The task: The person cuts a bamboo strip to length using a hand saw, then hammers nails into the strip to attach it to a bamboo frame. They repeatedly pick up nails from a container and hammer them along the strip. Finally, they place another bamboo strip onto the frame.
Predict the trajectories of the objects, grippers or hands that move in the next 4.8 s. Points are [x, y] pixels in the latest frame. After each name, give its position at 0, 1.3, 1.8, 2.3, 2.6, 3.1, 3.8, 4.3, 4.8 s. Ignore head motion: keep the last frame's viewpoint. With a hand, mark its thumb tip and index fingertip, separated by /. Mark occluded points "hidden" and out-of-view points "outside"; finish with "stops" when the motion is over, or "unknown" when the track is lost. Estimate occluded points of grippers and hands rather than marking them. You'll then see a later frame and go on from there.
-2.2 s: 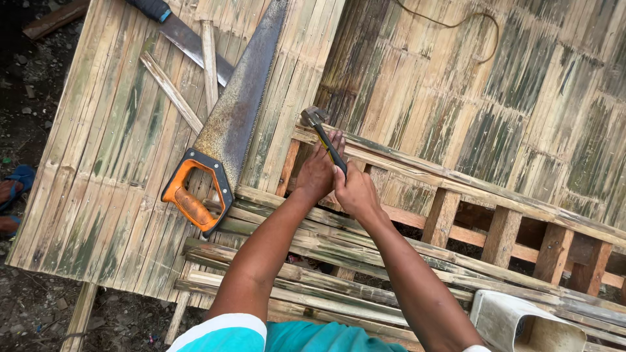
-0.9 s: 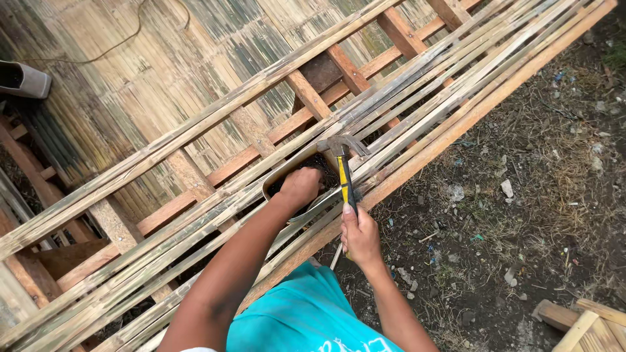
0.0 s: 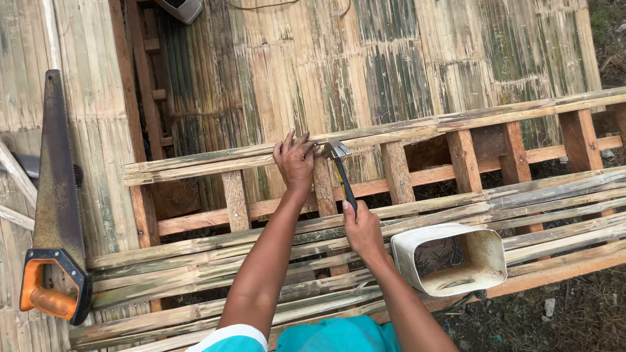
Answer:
claw hammer with yellow and black handle: [342, 174] [389, 165] [333, 167] [491, 219] [517, 266] [500, 249] [268, 177] [254, 167] [243, 167]
left hand: [313, 150]/[315, 148] [298, 156]/[298, 139] [300, 156]/[296, 137] [444, 262]/[443, 256] [431, 259]/[428, 258] [439, 268]/[434, 264] [238, 186]/[236, 173] [220, 155]/[224, 153] [225, 157]/[227, 155]
right hand: [346, 202]/[351, 213] [360, 199]/[353, 202] [342, 190]/[346, 201] [478, 257]/[463, 267] [505, 301]/[487, 310] [490, 291]/[474, 300] [281, 211]/[288, 225] [265, 194]/[278, 208] [256, 199]/[270, 213]

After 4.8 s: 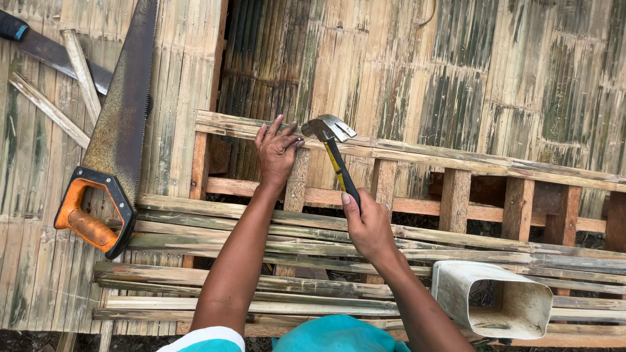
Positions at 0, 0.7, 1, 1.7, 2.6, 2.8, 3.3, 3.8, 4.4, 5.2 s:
claw hammer with yellow and black handle: [336, 160] [325, 157] [322, 160] [358, 209] [589, 318] [572, 297] [363, 163] [333, 154] [325, 146] [333, 139]
left hand: [302, 141]/[304, 140] [283, 146]/[287, 112] [281, 145]/[286, 112] [288, 134]/[298, 121] [469, 280]/[464, 277] [495, 300]/[492, 289] [314, 181]/[311, 180] [292, 130]/[294, 125] [301, 131]/[303, 128] [306, 151]/[291, 121]
right hand: [346, 196]/[349, 212] [332, 185]/[337, 201] [332, 196]/[336, 210] [367, 244]/[369, 258] outside [557, 340]/[531, 340] [368, 188]/[368, 197] [337, 177]/[345, 191] [338, 175]/[342, 190] [341, 174]/[347, 187]

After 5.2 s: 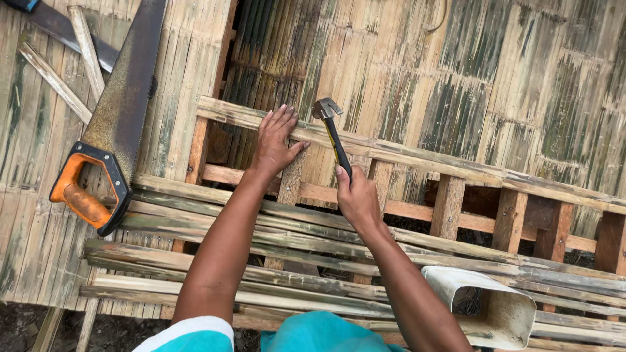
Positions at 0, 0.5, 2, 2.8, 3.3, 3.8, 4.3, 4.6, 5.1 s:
claw hammer with yellow and black handle: [335, 139] [357, 167] [323, 213] [204, 99] [198, 109] [223, 127] [218, 122] [206, 120] [211, 124]
left hand: [307, 148]/[295, 118] [307, 150]/[298, 120] [256, 201]/[258, 197] [248, 138]/[242, 115] [248, 138]/[241, 112] [185, 119]/[187, 113] [197, 107]/[200, 104] [196, 105]/[198, 100] [244, 148]/[245, 122]
right hand: [339, 174]/[344, 186] [360, 195]/[363, 206] [332, 246]/[336, 261] [210, 119]/[228, 137] [213, 137]/[234, 149] [231, 151]/[244, 166] [222, 152]/[236, 171] [212, 148]/[227, 161] [218, 156]/[233, 168]

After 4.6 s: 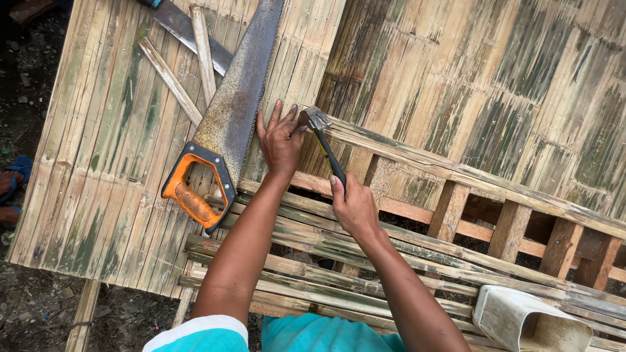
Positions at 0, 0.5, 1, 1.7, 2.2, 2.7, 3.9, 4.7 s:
claw hammer with yellow and black handle: [326, 147] [327, 150] [346, 147] [560, 330] outside outside [341, 149] [348, 152]
left hand: [301, 123]/[304, 118] [341, 171]/[345, 145] [338, 173]/[345, 146] [505, 307]/[516, 302] [493, 322]/[489, 318] [532, 340]/[526, 329] [307, 121]/[308, 113] [306, 116]/[302, 111]
right hand: [332, 177]/[339, 189] [335, 184]/[343, 196] [347, 173]/[352, 180] outside/[511, 351] outside outside [342, 179]/[344, 194] [342, 171]/[341, 178]

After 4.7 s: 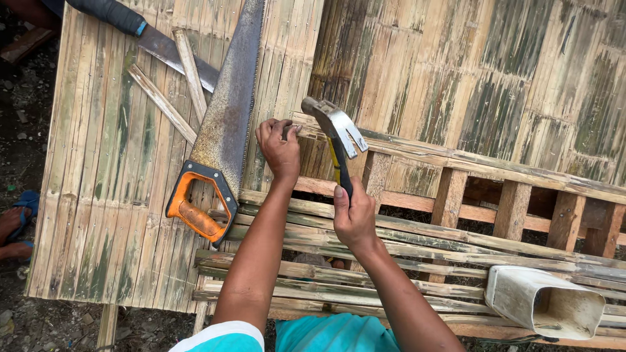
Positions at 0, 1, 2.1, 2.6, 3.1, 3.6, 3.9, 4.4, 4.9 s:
claw hammer with yellow and black handle: [338, 158] [321, 153] [462, 312] outside outside outside outside outside outside
hand saw with orange handle: [223, 127] [223, 127] [488, 229] outside outside [590, 266] [612, 266] stops
left hand: [295, 130]/[291, 126] [251, 155]/[248, 140] [498, 305]/[476, 291] outside outside [622, 328]/[593, 324] outside/[622, 341] [584, 302]/[571, 297] [550, 280]/[540, 274]
right hand: [334, 178]/[336, 184] [328, 177]/[335, 185] [473, 336]/[488, 329] outside outside outside outside outside outside

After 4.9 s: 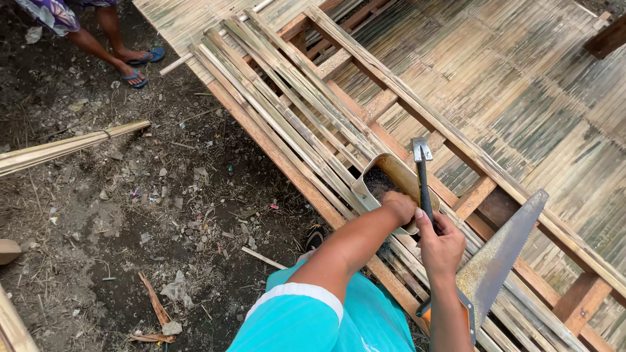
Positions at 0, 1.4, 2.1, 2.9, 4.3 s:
claw hammer with yellow and black handle: [423, 180] [358, 53] [359, 45] [348, 34] [339, 17]
left hand: [408, 215]/[406, 214] [333, 39]/[340, 34] outside [335, 26]/[337, 26] [314, 36]/[326, 25]
right hand: [420, 211]/[419, 215] [353, 69]/[349, 79] [355, 58]/[350, 69] [345, 46]/[345, 60] [336, 34]/[339, 46]

